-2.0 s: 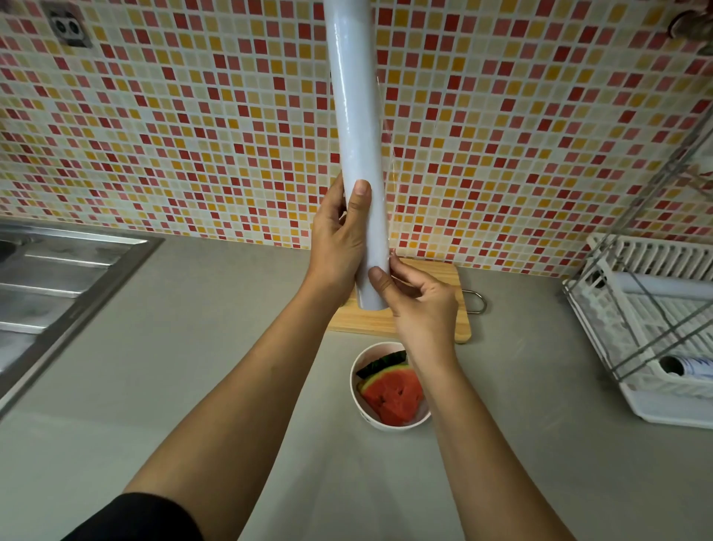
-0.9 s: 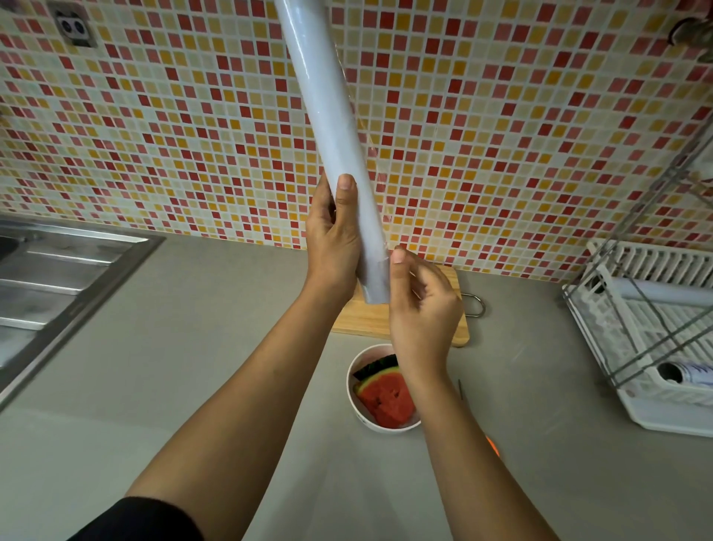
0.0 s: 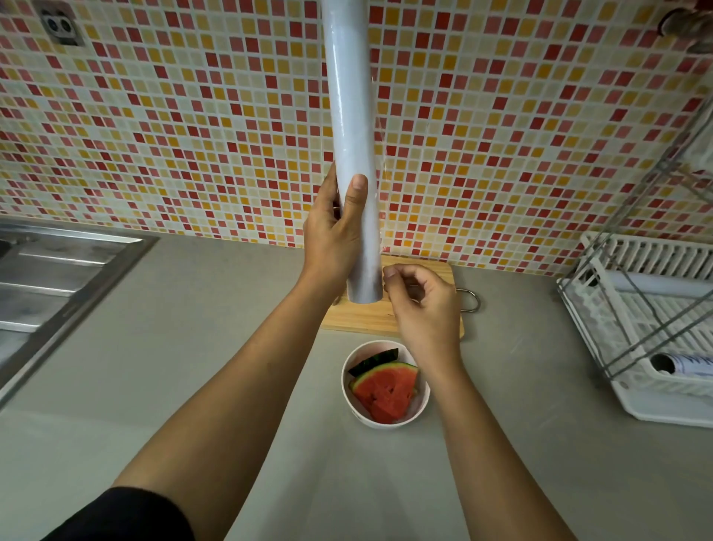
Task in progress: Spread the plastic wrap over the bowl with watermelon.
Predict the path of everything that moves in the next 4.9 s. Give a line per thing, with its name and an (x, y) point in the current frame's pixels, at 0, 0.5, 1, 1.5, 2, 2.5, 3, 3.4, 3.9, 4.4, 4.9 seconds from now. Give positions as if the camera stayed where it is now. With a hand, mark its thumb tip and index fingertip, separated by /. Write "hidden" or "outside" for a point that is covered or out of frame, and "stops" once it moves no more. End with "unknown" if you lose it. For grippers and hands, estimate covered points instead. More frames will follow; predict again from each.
roll of plastic wrap: (354, 148) (343, 165) (344, 163) (334, 179) (338, 194) (333, 190) (331, 195) (330, 200) (341, 186) (334, 180) (330, 192)
left hand: (358, 179)/(355, 183) (350, 182)/(351, 183) (349, 179)/(356, 181) (338, 190)/(344, 192) (337, 201)/(346, 203) (334, 199)/(341, 200) (332, 203)/(338, 203) (330, 208)/(337, 208) (343, 202)/(350, 201) (337, 196)/(345, 197) (333, 203)/(337, 203)
right hand: (384, 268)/(381, 267) (387, 275)/(388, 264) (383, 270)/(379, 264) (374, 273)/(375, 266) (384, 271)/(383, 271) (368, 273)/(365, 272) (362, 275)/(365, 267) (384, 265)/(368, 275) (380, 265)/(379, 270) (374, 283)/(375, 269) (376, 278)/(377, 281)

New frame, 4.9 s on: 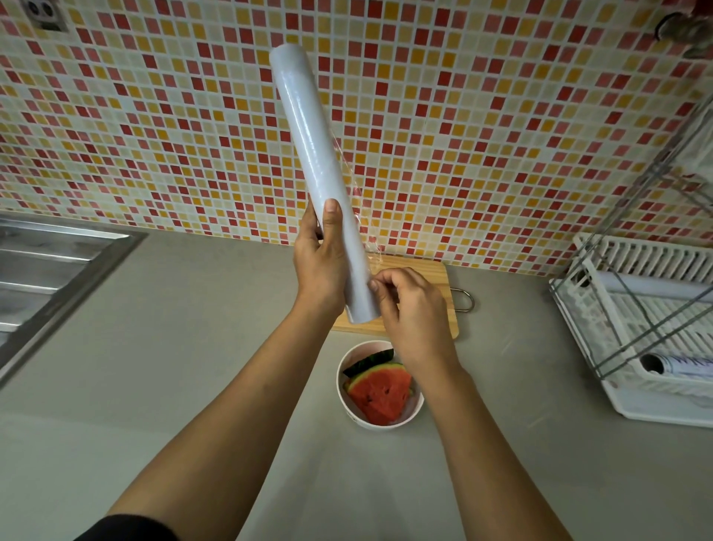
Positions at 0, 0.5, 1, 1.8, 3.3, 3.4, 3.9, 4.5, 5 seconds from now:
roll of plastic wrap: (328, 190) (334, 194) (329, 185) (327, 193) (326, 189) (323, 186) (330, 183) (358, 252) (387, 301)
left hand: (331, 202)/(334, 202) (335, 207)/(341, 209) (333, 203)/(336, 205) (332, 208)/(333, 204) (328, 204)/(341, 207) (325, 203)/(338, 207) (332, 205)/(345, 209) (353, 258)/(354, 265) (377, 305)/(390, 310)
right hand: (375, 278)/(375, 281) (390, 274)/(388, 284) (371, 287)/(368, 283) (371, 289)/(370, 280) (379, 275)/(370, 278) (384, 273)/(368, 276) (382, 281)/(374, 290) (393, 286)/(384, 310) (449, 322)/(418, 332)

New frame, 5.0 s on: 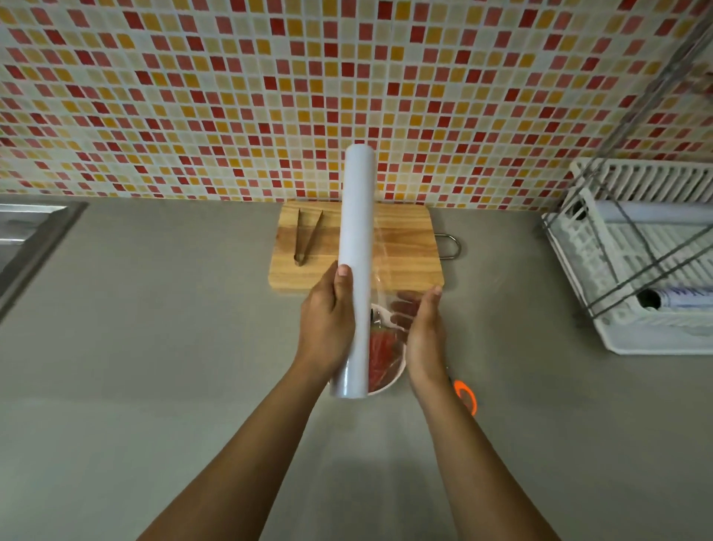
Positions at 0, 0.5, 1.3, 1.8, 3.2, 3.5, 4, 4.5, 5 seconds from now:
roll of plastic wrap: (355, 262) (371, 271) (360, 223) (372, 229) (367, 276) (363, 301) (360, 320) (364, 323) (375, 337)
left hand: (343, 269)/(360, 272) (375, 289)/(356, 263) (356, 206)/(350, 187) (363, 209)/(363, 186) (393, 259)/(359, 257) (371, 263)/(361, 287) (366, 296)/(369, 317) (380, 295)/(357, 311) (390, 309)/(365, 319)
right hand: (428, 279)/(396, 292) (397, 218)/(397, 221) (412, 120)/(410, 117) (453, 84)/(433, 86) (418, 273)/(404, 291) (426, 291)/(416, 305) (424, 305)/(420, 322) (443, 293)/(419, 306) (406, 256)/(407, 259)

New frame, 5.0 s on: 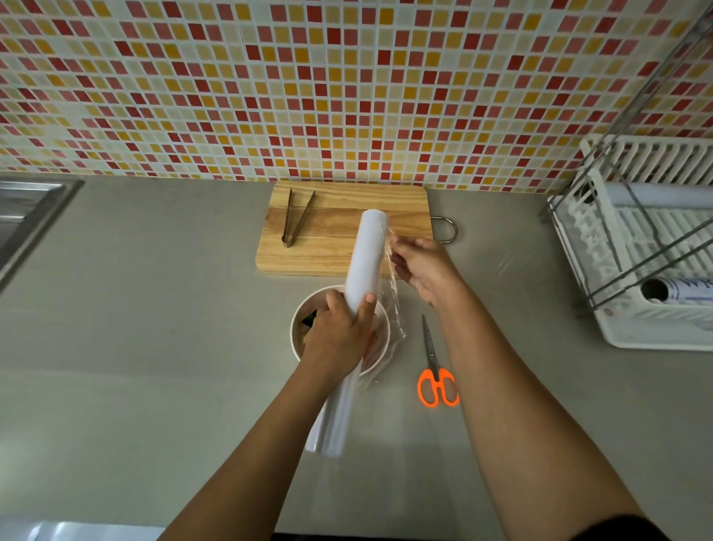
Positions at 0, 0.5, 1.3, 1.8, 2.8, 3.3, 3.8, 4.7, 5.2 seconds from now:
roll of plastic wrap: (353, 321) (355, 325) (350, 335) (344, 329) (287, 327) (265, 319) (278, 332) stops
left hand: (368, 293)/(345, 303) (369, 294)/(347, 304) (363, 301)/(336, 308) (337, 287)/(347, 306) (310, 302)/(287, 306) (270, 291)/(276, 310) (284, 305)/(285, 317) (285, 307)/(278, 308) (286, 306)/(278, 308)
right hand: (391, 239)/(391, 242) (424, 242)/(402, 266) (382, 294)/(370, 310) (406, 300)/(397, 307) (398, 297)/(390, 305) (397, 295)/(389, 302) (393, 310)/(383, 310) (415, 298)/(392, 293) (406, 314)/(383, 313)

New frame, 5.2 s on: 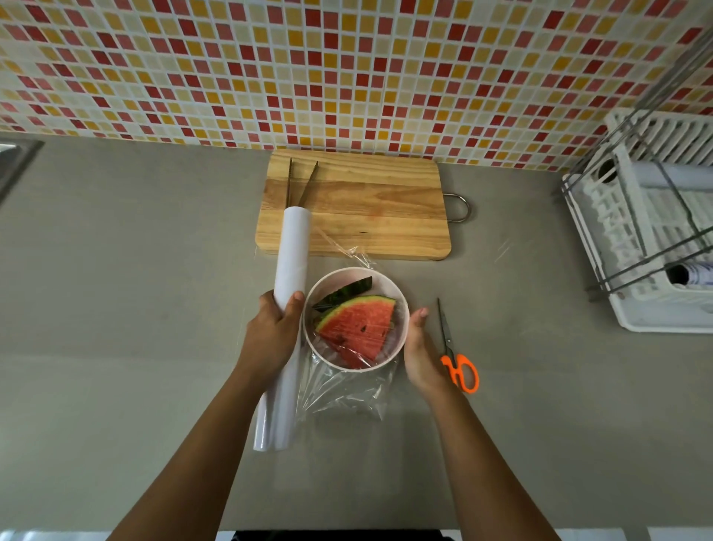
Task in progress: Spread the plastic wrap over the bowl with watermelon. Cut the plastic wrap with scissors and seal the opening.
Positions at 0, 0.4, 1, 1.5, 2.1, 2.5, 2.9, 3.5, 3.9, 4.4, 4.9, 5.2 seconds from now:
roll of plastic wrap: (286, 318) (287, 317) (282, 320) (285, 323) (270, 327) (271, 311) (278, 285) (276, 283) stops
white bowl with watermelon: (355, 319) (355, 319) (355, 319) (355, 319) (356, 320) (360, 311) (364, 284) stops
left hand: (296, 290)/(284, 292) (296, 289)/(283, 292) (291, 291)/(279, 297) (298, 293)/(279, 302) (298, 329)/(283, 330) (299, 334)/(278, 327) (298, 319)/(279, 306) (279, 348)/(279, 340) (282, 343)/(275, 345) (276, 341)/(269, 350) stops
right hand: (428, 299)/(397, 296) (428, 296)/(389, 281) (412, 264)/(368, 277) (407, 274)/(386, 278) (405, 279)/(387, 298) (409, 270)/(393, 287) (409, 247)/(396, 261) (409, 247)/(398, 258) (410, 246)/(398, 259) (411, 243)/(397, 259) (457, 353)/(474, 335) (454, 361)/(467, 343)

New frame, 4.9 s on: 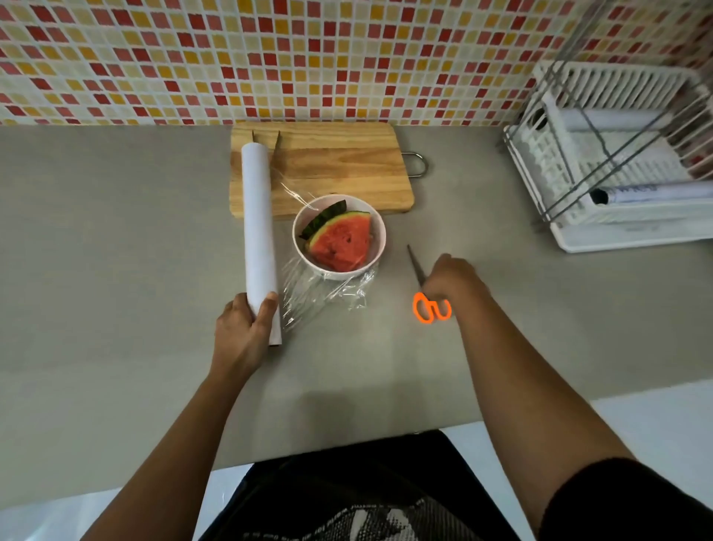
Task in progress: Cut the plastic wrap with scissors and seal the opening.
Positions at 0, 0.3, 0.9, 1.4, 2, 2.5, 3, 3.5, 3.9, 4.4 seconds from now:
orange-handled scissors: (424, 289) (425, 289) (410, 269) (296, 357) (272, 470) (248, 411) (249, 356) (249, 303) (256, 287) (242, 280)
left hand: (267, 293)/(259, 309) (267, 293)/(259, 307) (269, 295)/(262, 306) (261, 291)/(263, 317) (256, 286)/(261, 301) (251, 285)/(255, 310) (254, 291)/(259, 310) (254, 298)/(261, 305) (237, 255)/(258, 275) (245, 243)/(250, 245)
right hand: (430, 288)/(443, 272) (428, 295)/(437, 280) (403, 275)/(411, 260) (287, 328)/(296, 338) (272, 411)/(288, 414) (259, 374)/(268, 382) (266, 342)/(273, 348) (264, 299)/(271, 302) (270, 296)/(276, 296) (258, 290)/(267, 302)

